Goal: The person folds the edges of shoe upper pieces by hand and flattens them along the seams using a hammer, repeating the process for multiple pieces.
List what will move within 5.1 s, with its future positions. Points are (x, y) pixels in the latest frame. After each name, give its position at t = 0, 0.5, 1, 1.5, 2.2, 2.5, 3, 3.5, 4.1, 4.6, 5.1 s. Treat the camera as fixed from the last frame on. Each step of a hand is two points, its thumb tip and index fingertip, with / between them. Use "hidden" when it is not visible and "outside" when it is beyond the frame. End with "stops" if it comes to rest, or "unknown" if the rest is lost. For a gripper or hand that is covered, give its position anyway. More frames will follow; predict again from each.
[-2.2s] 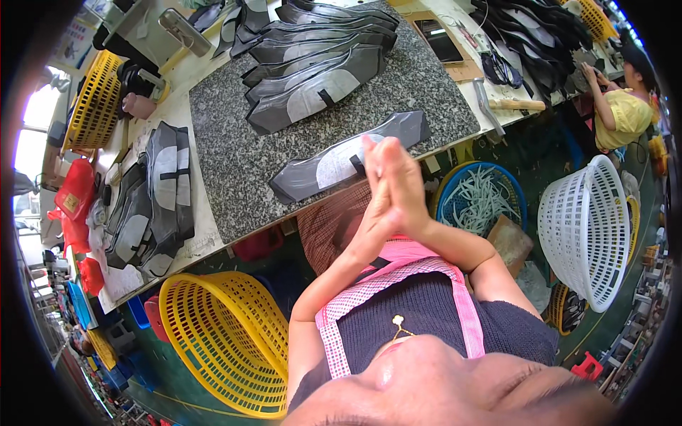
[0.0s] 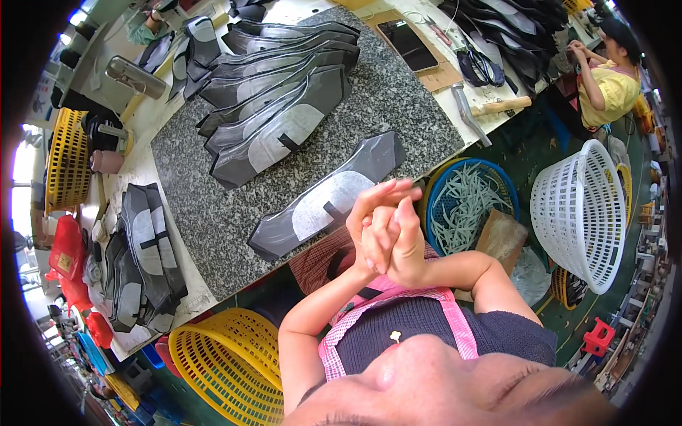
left hand: (410, 214)/(391, 171) (408, 258)/(377, 177) (439, 273)/(435, 195) (355, 150)/(354, 140) (378, 170)/(401, 139) (396, 160)/(392, 129) (414, 216)/(414, 176) (370, 303)/(384, 279) (337, 336)/(329, 328) (339, 356)/(337, 352) (335, 308)/(335, 298)
right hand: (430, 197)/(401, 231) (432, 154)/(410, 128) (398, 216)/(378, 175) (487, 126)/(483, 108) (396, 137)/(402, 158) (417, 145)/(413, 166) (429, 178)/(414, 197) (433, 281)/(414, 270) (453, 292)/(453, 289) (463, 313)/(454, 310) (455, 217)/(460, 221)

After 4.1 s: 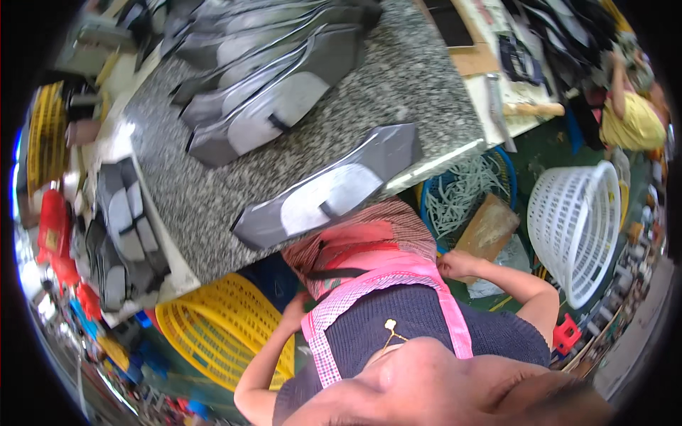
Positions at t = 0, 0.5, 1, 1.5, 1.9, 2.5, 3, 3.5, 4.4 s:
metal hammer with wooden handle: (511, 110) (511, 110) (511, 110) (511, 112) (508, 130) (437, 199) (434, 198) (436, 187) (417, 197)
dark grey shoe upper piece: (327, 194) (327, 194) (327, 194) (327, 194) (346, 205) (348, 213) (342, 215) (340, 227) (343, 233)
left hand: (319, 305)/(311, 296) (321, 330)/(319, 324) (320, 290)/(320, 280) (362, 146)/(358, 135) (382, 154)/(378, 139) (384, 175)/(383, 164) (373, 176)/(379, 168) (366, 194)/(373, 182) (358, 202)/(366, 185)
right hand: (438, 274)/(438, 270) (445, 295)/(436, 289) (453, 206)/(458, 210) (519, 120)/(516, 105) (495, 147)/(490, 138) (447, 214)/(449, 198) (441, 205)/(446, 199) (438, 198)/(444, 190) (425, 206)/(430, 192)

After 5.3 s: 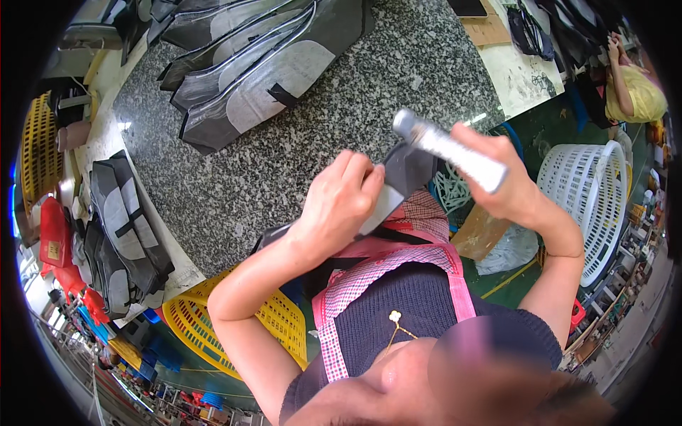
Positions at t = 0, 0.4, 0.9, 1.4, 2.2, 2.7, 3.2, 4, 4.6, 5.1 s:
metal hammer with wooden handle: (450, 149) (450, 126) (439, 160) (457, 131) (460, 120) (439, 138) (411, 144) (438, 151) (427, 158) (397, 178)
dark grey shoe upper piece: (369, 213) (382, 183) (386, 186) (392, 182) (404, 153) (398, 161) (390, 168) (402, 151) (405, 148) (406, 144)
left hand: (371, 185)/(382, 165) (384, 156)/(388, 146) (375, 170)/(381, 151) (369, 187)/(378, 162) (371, 160)/(383, 142) (368, 170)/(376, 146) (352, 187)/(356, 171) (357, 180)/(362, 162) (349, 188)/(355, 170) (337, 193)/(337, 177)
right hand: (455, 163)/(455, 149) (458, 142)/(456, 127) (448, 165)/(456, 152) (451, 156)/(457, 143) (451, 135)/(457, 129) (434, 153)/(435, 142) (423, 166)/(426, 152) (435, 172)/(429, 154) (422, 176)/(428, 160) (410, 185)/(414, 171)

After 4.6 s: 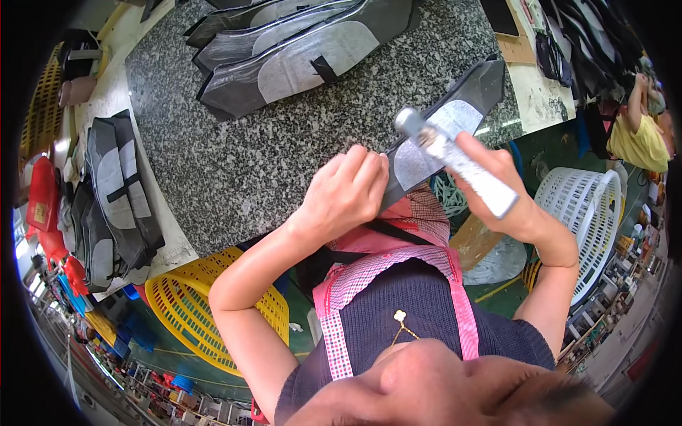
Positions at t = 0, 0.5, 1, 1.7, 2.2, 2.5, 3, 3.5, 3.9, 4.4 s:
metal hammer with wooden handle: (453, 158) (419, 173) (430, 170) (422, 172) (401, 175) (449, 150) (580, 122) (462, 31) outside (488, 118)
dark grey shoe upper piece: (430, 145) (433, 141) (426, 144) (420, 144) (425, 136) (430, 136) outside (143, 78) stops
dark grey shoe upper piece: (317, 59) (317, 59) (317, 59) (317, 59) (317, 59) (317, 59) (317, 59) (317, 59) (438, 146) (358, 177)
left hand: (368, 177)/(379, 160) (357, 180)/(360, 163) (355, 185)/(355, 174) (353, 190)/(352, 176) (386, 212)/(384, 192) (384, 200)/(392, 178) (202, 144)/(182, 125) (258, 69)/(238, 50) (425, 202)/(421, 169) (357, 159)/(349, 130)
right hand: (445, 174)/(453, 159) (431, 182)/(437, 168) (426, 186)/(432, 173) (415, 195)/(422, 176) (409, 188)/(414, 175) (437, 178)/(436, 162) (594, 123)/(559, 132) (464, 44)/(439, 43) (337, 13)/(367, 13) (485, 135)/(465, 115)

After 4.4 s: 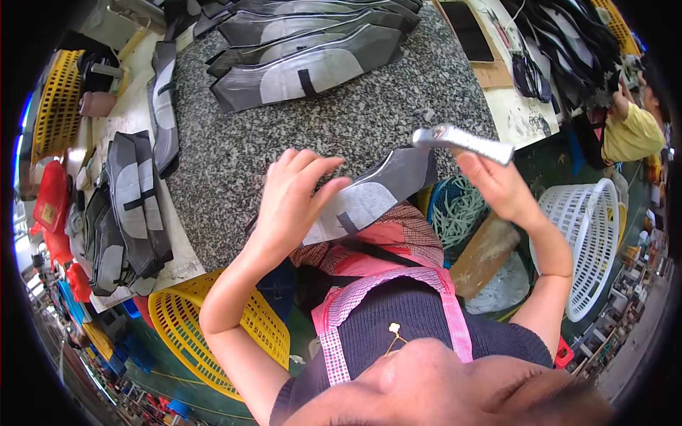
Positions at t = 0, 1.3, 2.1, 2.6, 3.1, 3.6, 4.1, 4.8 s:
metal hammer with wooden handle: (462, 143) (437, 179) (441, 176) (422, 197) (429, 185) (444, 155) (451, 162) (475, 143)
dark grey shoe upper piece: (352, 204) (353, 213) (367, 225) (361, 230) (369, 224) (391, 192) (396, 185) (403, 186)
left hand: (350, 188)/(342, 163) (382, 172)/(378, 163) (380, 190)/(382, 183) (370, 201)/(370, 190) (366, 206)/(372, 195) (383, 179)/(383, 167) (389, 170)/(385, 161) (389, 185)/(392, 168)
right hand: (460, 158)/(443, 142) (439, 188)/(432, 164) (438, 186)/(442, 176) (431, 203)/(434, 193) (437, 187)/(447, 181) (450, 168)/(456, 162) (453, 171)/(459, 171) (462, 159)/(463, 152)

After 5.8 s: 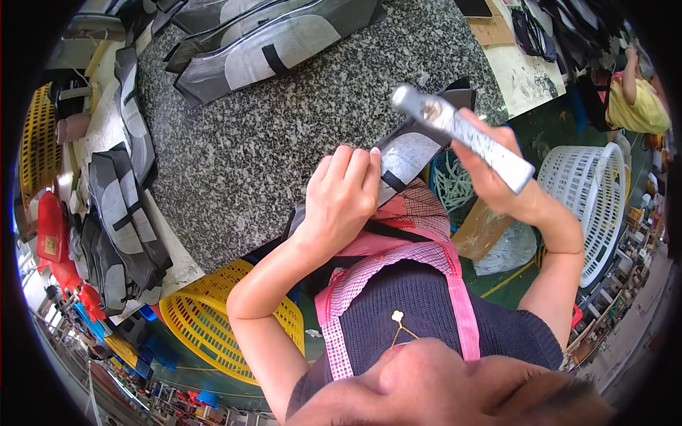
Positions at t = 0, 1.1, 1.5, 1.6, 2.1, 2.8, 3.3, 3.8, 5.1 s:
metal hammer with wooden handle: (461, 131) (459, 120) (448, 132) (416, 165) (426, 151) (412, 164) (386, 186) (386, 171) (542, 70)
dark grey shoe upper piece: (396, 165) (402, 146) (412, 144) (415, 140) (411, 145) (407, 146) (406, 144) (406, 144) (102, 86)
left hand: (369, 175)/(374, 154) (363, 173)/(373, 151) (371, 173)/(370, 154) (366, 175)/(365, 156) (359, 181)/(356, 161) (339, 194)/(338, 174) (332, 193)/(319, 177) (328, 196)/(328, 182) (133, 166)/(126, 150)
right hand: (445, 157)/(447, 144) (443, 148)/(437, 133) (436, 158)/(436, 147) (427, 168)/(430, 158) (428, 171)/(429, 157) (414, 181)/(415, 164) (396, 197)/(397, 180) (387, 194)/(395, 170) (558, 75)/(519, 96)

